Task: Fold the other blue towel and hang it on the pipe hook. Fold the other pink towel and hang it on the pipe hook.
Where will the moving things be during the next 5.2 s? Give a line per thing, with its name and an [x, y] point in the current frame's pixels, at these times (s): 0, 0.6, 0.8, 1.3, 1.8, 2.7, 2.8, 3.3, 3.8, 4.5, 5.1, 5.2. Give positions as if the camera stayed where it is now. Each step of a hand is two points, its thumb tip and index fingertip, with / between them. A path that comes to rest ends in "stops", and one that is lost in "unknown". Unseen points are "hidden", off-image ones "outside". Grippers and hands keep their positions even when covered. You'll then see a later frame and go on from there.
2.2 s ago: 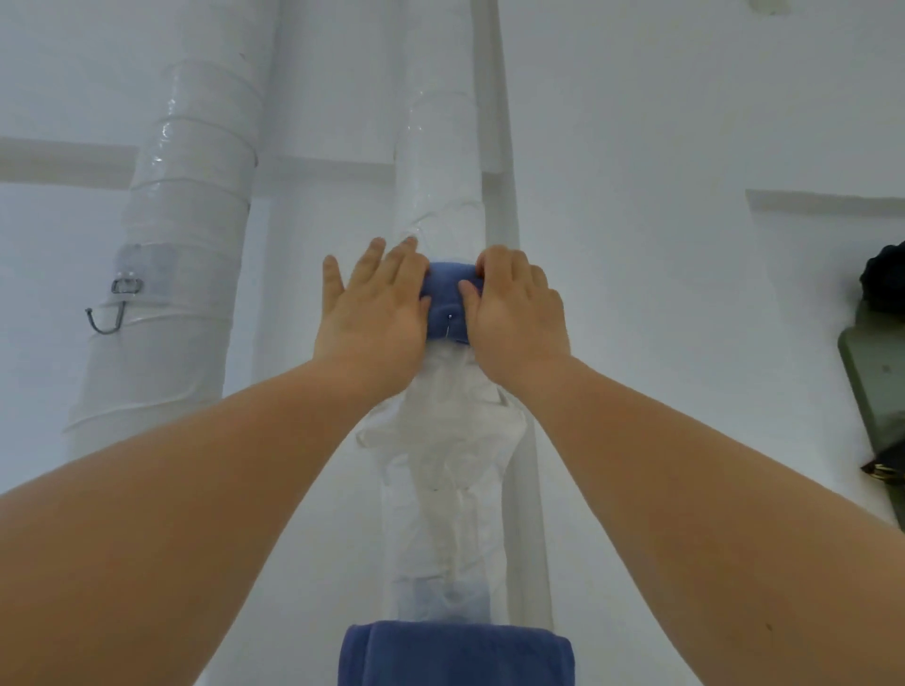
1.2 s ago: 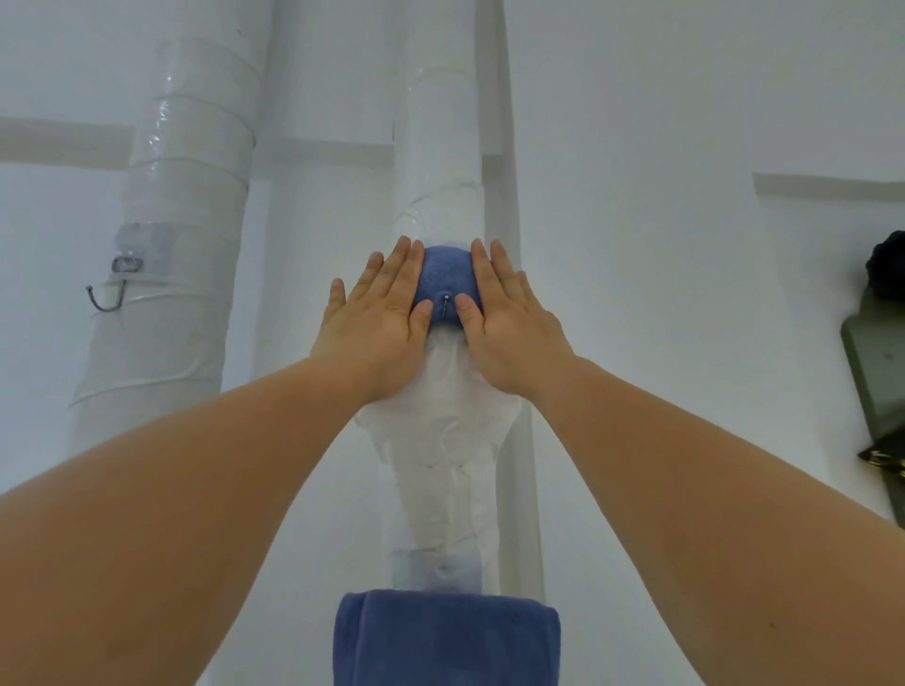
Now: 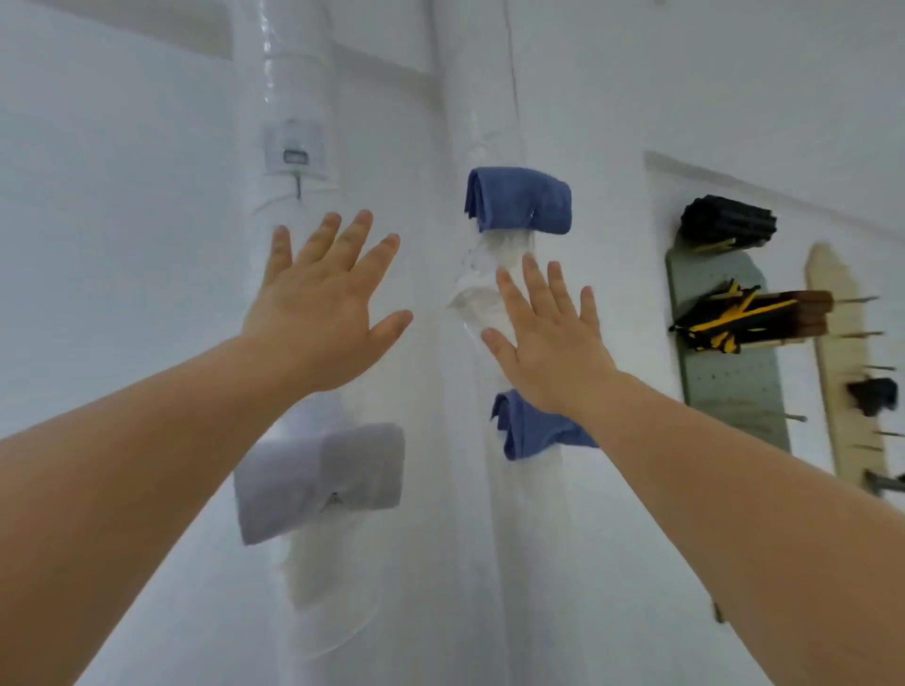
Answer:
left hand: [408, 303]/[388, 223] outside outside unknown
right hand: [489, 323]/[508, 266] outside outside unknown

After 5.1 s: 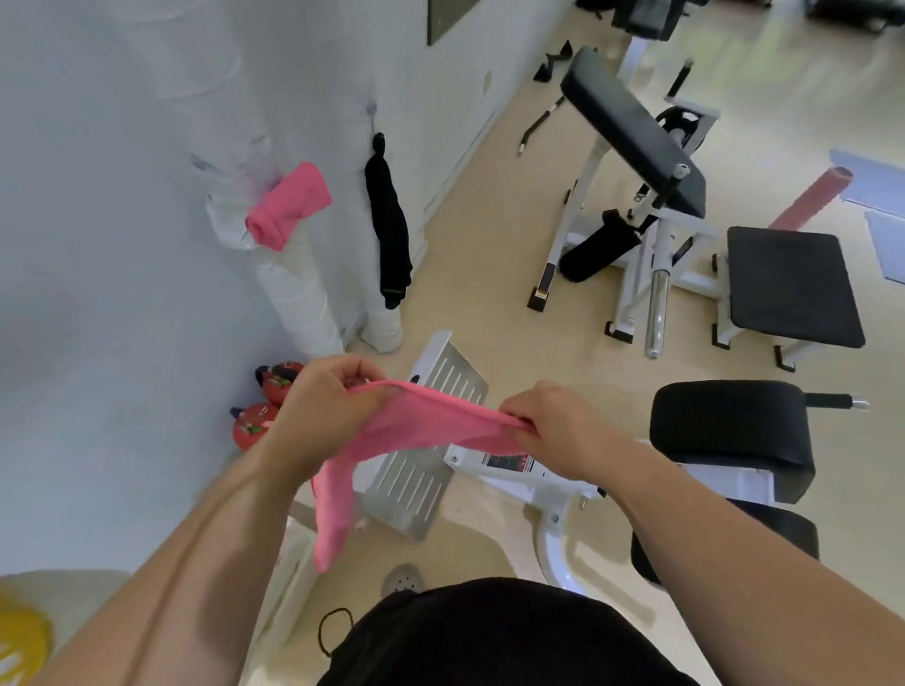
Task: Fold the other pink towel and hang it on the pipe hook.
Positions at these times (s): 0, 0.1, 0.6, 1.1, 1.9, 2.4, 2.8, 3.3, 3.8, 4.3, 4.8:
pink towel: [410, 421] [394, 412] [367, 427] [373, 405] [396, 370] [379, 417] [396, 420] [378, 442] [347, 449] [332, 449] [324, 450]
left hand: [390, 387]/[390, 391] [363, 370]/[360, 376] [270, 379]/[255, 391] [323, 377]/[322, 384] [350, 371]/[353, 378] [379, 357]/[389, 340] [392, 356]/[418, 358] [386, 368]/[410, 369] [362, 354]/[386, 371] [337, 376]/[359, 386] [322, 373]/[352, 378]
right hand: [511, 423]/[521, 434] [486, 429]/[509, 435] [455, 412]/[497, 415] [462, 366]/[467, 373] [478, 341]/[468, 331] [424, 385]/[402, 350] [410, 361]/[400, 353] [399, 355]/[406, 346] [376, 366]/[377, 361] [367, 388]/[365, 381] [363, 370]/[366, 395]

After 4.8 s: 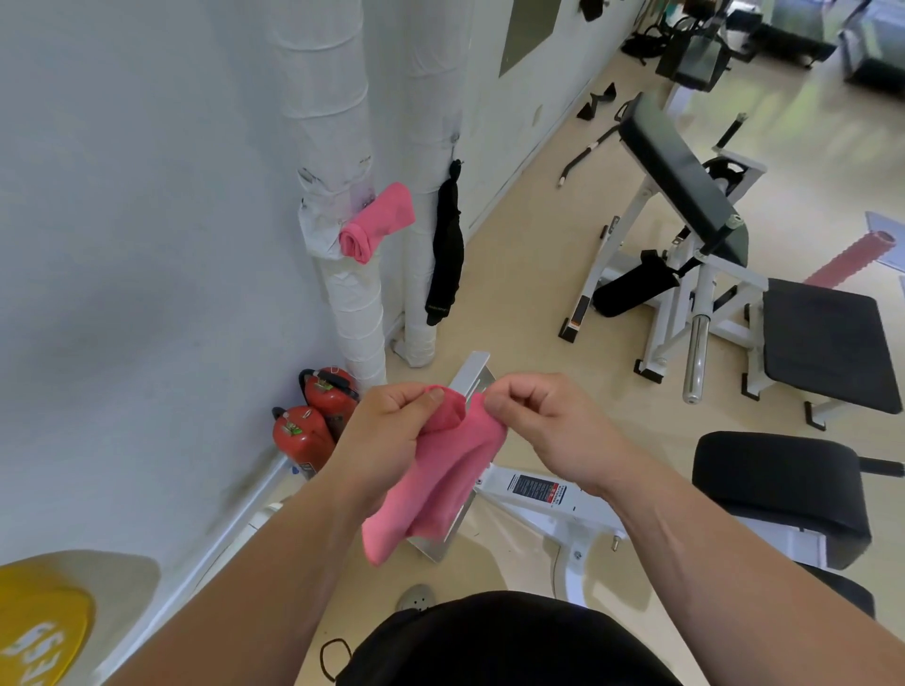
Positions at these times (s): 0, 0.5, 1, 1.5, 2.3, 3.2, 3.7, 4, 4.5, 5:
pink towel: [440, 470] [482, 454] [468, 468] [441, 416] [488, 408] [608, 341] [711, 332] [711, 323] [716, 319] [687, 314]
left hand: [437, 393]/[466, 401] [471, 395]/[505, 402] [465, 386]/[490, 402] [343, 349]/[360, 363] [369, 347]/[388, 365] [520, 303]/[534, 308] [677, 288]/[694, 283] [687, 282]/[704, 267] [694, 290]/[720, 257] [664, 265]/[691, 267]
right hand: [486, 396]/[482, 420] [489, 389]/[492, 398] [483, 403]/[492, 400] [517, 446]/[542, 449] [602, 392]/[605, 363] [671, 294]/[677, 285] [693, 283]/[716, 273] [698, 287]/[712, 280] [713, 284]/[716, 260] [685, 295]/[693, 293]

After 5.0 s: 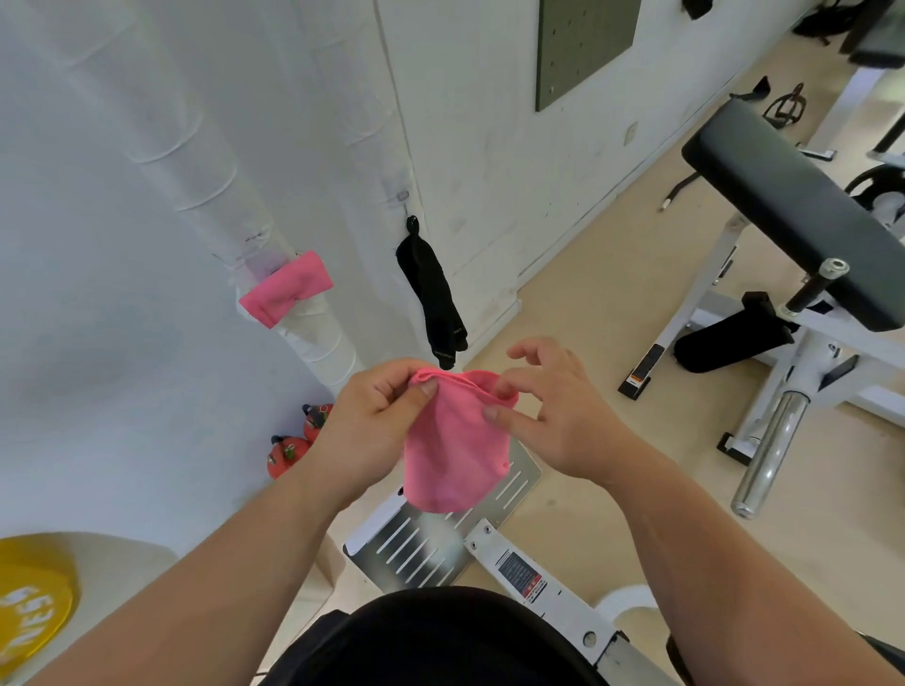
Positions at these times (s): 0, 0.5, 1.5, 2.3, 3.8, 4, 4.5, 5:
pink towel: [457, 443] [465, 422] [426, 372] [438, 413] [442, 379] [435, 379] [378, 320] [121, 123]
left hand: [423, 378]/[449, 385] [399, 383]/[418, 363] [355, 323]/[403, 285] [330, 399]/[357, 351] [406, 388]/[383, 321] [370, 351]/[350, 302] [341, 315]/[339, 288] [39, 160]/[106, 112]
right hand: [485, 412]/[495, 412] [498, 364]/[512, 355] [473, 443]/[456, 402] [522, 436]/[508, 403] [485, 322]/[492, 295] [497, 326]/[499, 312] [406, 328]/[406, 262] [186, 156]/[150, 71]

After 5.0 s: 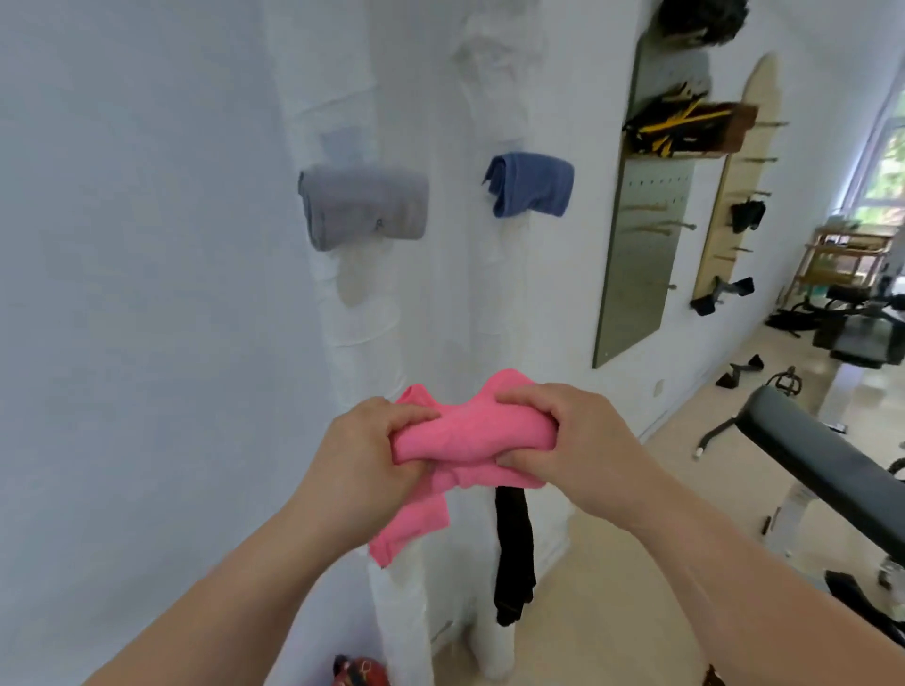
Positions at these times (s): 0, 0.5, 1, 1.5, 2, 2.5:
pink towel: [471, 434] [299, 212] outside outside outside outside
left hand: [438, 470]/[455, 422] [247, 206]/[256, 202] outside outside outside outside
right hand: [501, 459]/[491, 397] [334, 196]/[353, 194] outside outside outside outside

